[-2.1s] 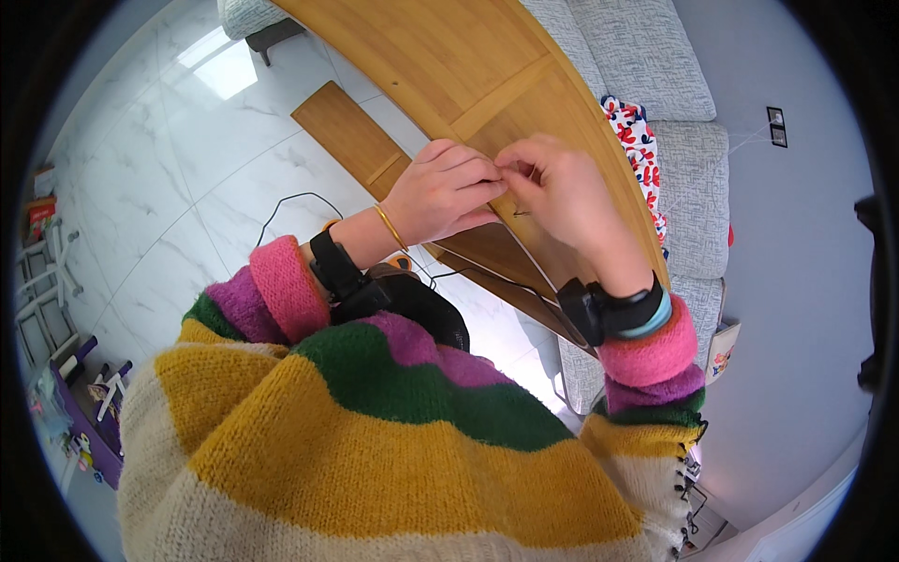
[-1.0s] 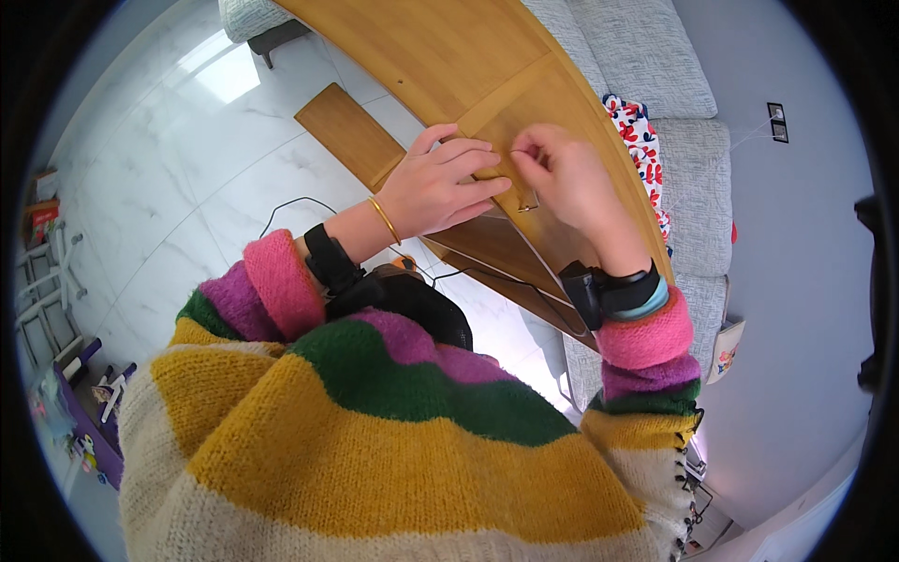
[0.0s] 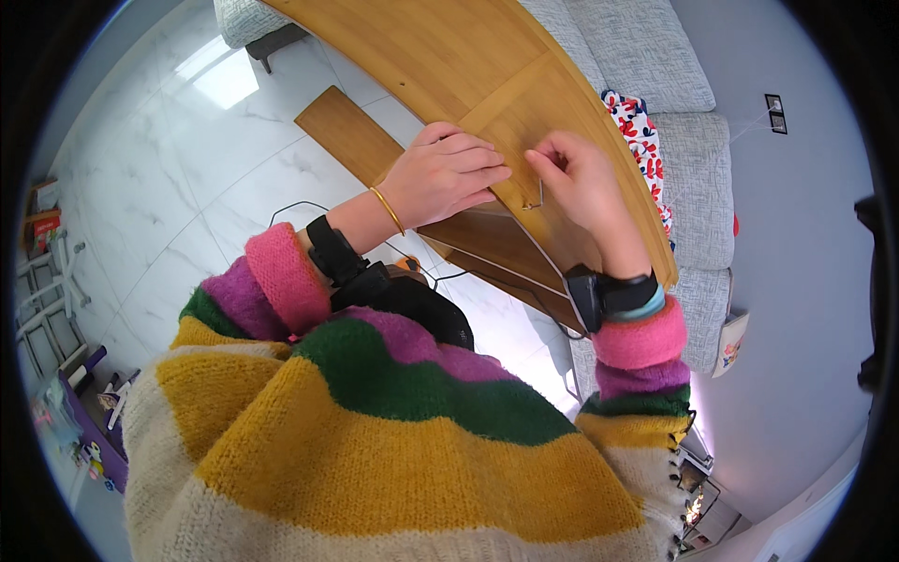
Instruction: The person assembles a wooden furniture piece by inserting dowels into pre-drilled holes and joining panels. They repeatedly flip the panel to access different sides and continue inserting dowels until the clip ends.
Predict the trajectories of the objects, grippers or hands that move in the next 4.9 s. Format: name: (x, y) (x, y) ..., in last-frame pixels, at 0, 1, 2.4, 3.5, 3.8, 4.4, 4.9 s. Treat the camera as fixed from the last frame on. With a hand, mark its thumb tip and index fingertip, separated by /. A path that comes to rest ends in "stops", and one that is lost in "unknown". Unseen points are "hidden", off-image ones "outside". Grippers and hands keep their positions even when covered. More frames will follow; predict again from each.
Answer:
metal hex key: (541, 191) (544, 200) hidden hidden (528, 203) (535, 214) (541, 224)
left hand: (488, 195)/(501, 176) (482, 198)/(499, 176) (478, 194)/(498, 176) (468, 193)/(486, 176) (472, 199)/(493, 180) stops
right hand: (533, 157)/(542, 162) (554, 182)/(565, 184) (491, 208)/(507, 201) (480, 174)/(496, 165) (529, 173)/(543, 178) (499, 231)/(515, 225) (552, 240)/(562, 238)

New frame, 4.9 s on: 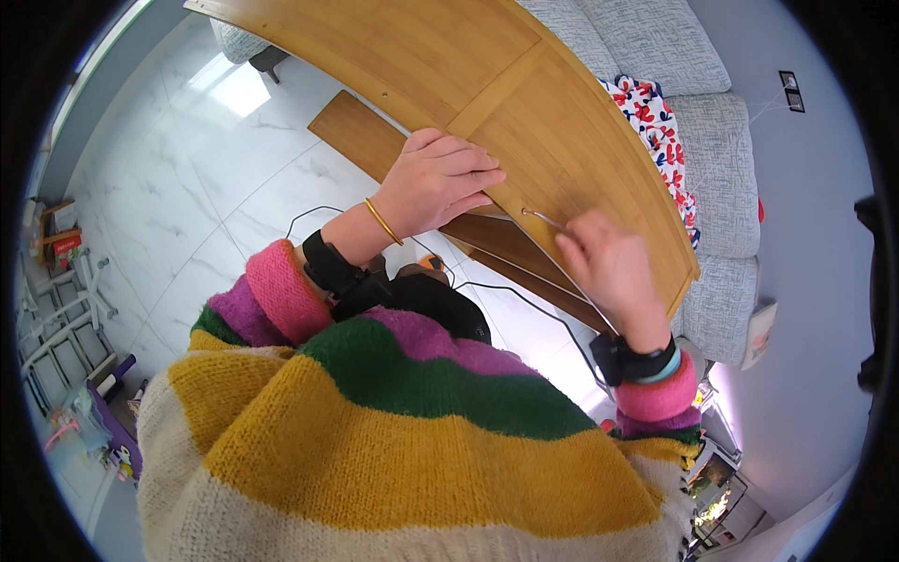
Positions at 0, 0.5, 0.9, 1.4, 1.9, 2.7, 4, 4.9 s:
metal hex key: (549, 221) (549, 215) (548, 211) (510, 230) (530, 208) (547, 194) (534, 197) hidden
left hand: (481, 199)/(498, 177) (480, 197)/(491, 177) (480, 196)/(483, 181) (478, 195)/(481, 183) (478, 191)/(491, 170) (480, 185)/(497, 156) (525, 206)/(528, 199) (519, 181)/(522, 172)
right hand: (562, 237)/(572, 235) (500, 184)/(511, 172) (566, 210)/(575, 212) (503, 248)/(520, 225) (493, 216)/(536, 209) (528, 154)/(533, 169) (540, 205)/(547, 181) (526, 185)/(565, 186)

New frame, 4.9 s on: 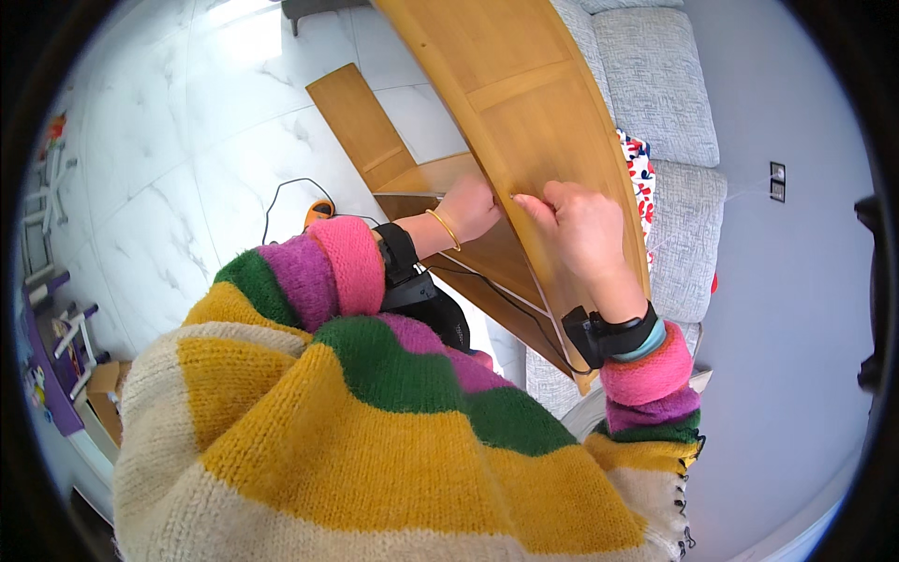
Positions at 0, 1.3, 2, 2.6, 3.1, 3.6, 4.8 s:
left hand: (508, 198)/(512, 191) (470, 200)/(486, 188) (494, 110)/(473, 115) (429, 247)/(423, 240) (418, 427)/(412, 427) (342, 394)/(343, 393) (340, 392)/(343, 389)
right hand: (521, 202)/(554, 213) (545, 315)/(545, 327) (397, 482)/(384, 486) (372, 467)/(370, 460) (326, 435)/(319, 431) (311, 376)/(310, 371) (330, 391)/(329, 389)

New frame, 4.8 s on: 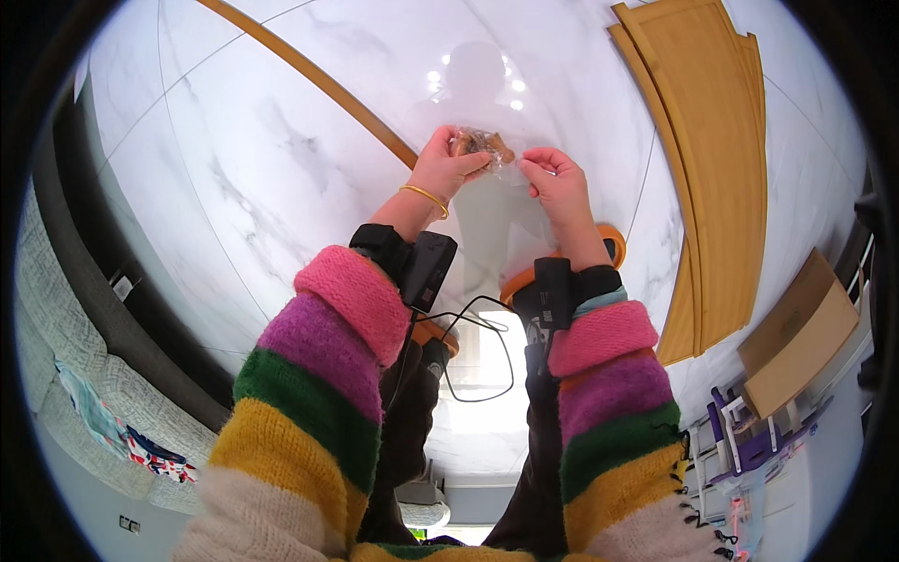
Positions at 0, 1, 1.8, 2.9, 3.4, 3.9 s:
clear bag of screws: (482, 146) (486, 150) (211, 558) hidden hidden hidden
left hand: (487, 149)/(475, 139) (500, 157)/(501, 149) outside outside outside outside
right hand: (520, 161)/(521, 153) (504, 165)/(498, 162) outside outside outside outside

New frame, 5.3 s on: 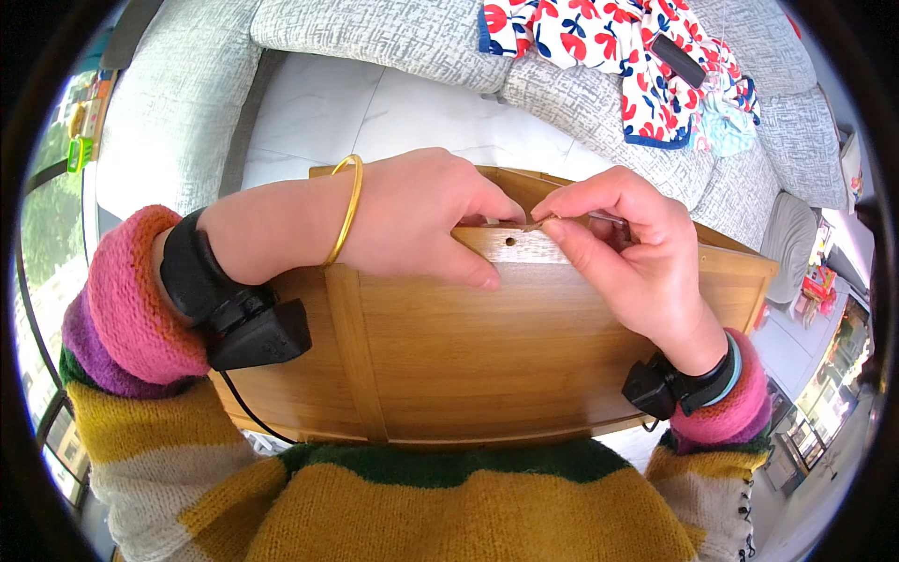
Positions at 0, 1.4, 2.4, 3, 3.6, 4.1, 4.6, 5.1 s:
metal hex key: (607, 218) hidden hidden hidden (562, 181) (555, 176) stops
small bronze screw: (534, 225) (512, 245) (526, 220) (533, 173) (545, 168) stops
left hand: (487, 288)/(517, 238) (493, 281)/(514, 234) (506, 241)/(534, 204) (525, 189)/(523, 160) (535, 180)/(530, 161) (536, 183)/(519, 168) stops
right hand: (552, 224)/(558, 215) (541, 269)/(545, 257) (566, 256)/(538, 232) (636, 230)/(631, 217) (577, 184)/(577, 176) (561, 179)/(571, 172) (560, 182)/(575, 184) (565, 183)/(574, 180)

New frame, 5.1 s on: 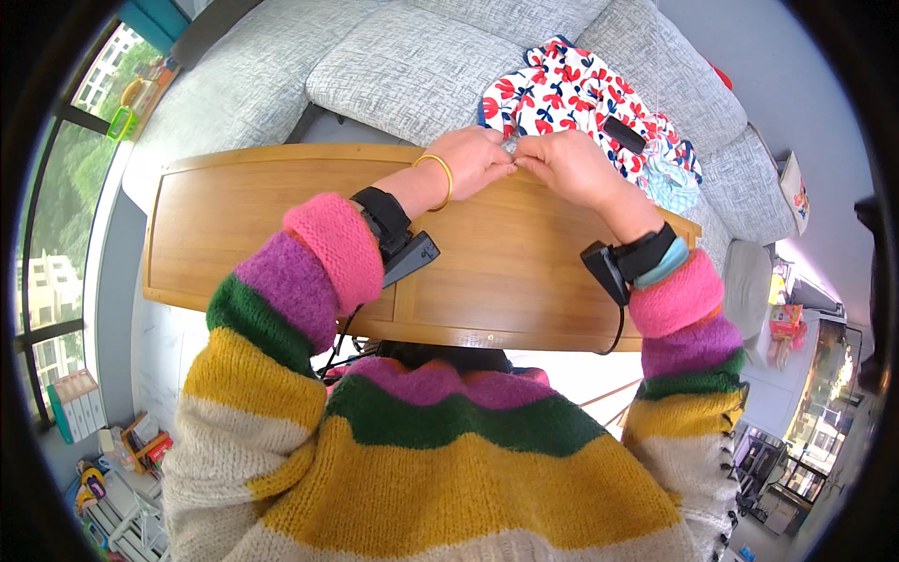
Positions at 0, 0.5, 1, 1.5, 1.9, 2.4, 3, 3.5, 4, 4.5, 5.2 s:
metal hex key: (515, 159) (535, 165) (519, 162) (530, 166) (523, 183) (495, 159) (513, 156) (521, 173) (519, 150) (510, 167) (532, 169)
left hand: (510, 170)/(498, 170) (510, 169)/(497, 168) (510, 170)/(496, 172) (511, 169)/(494, 170) (505, 168)/(496, 170) (493, 162)/(502, 154) (482, 196)/(484, 156) (485, 194)/(480, 155) (473, 203)/(451, 156) (477, 202)/(438, 163) (480, 200)/(440, 163)
right hand: (521, 159)/(526, 160) (527, 158)/(532, 155) (528, 158)/(532, 157) (524, 157)/(525, 157) (499, 161)/(509, 166) (507, 175)/(523, 162) (509, 139)/(506, 113) (542, 200)/(543, 196) (505, 123)/(517, 123) (516, 199)/(524, 191) (551, 188)/(559, 184)

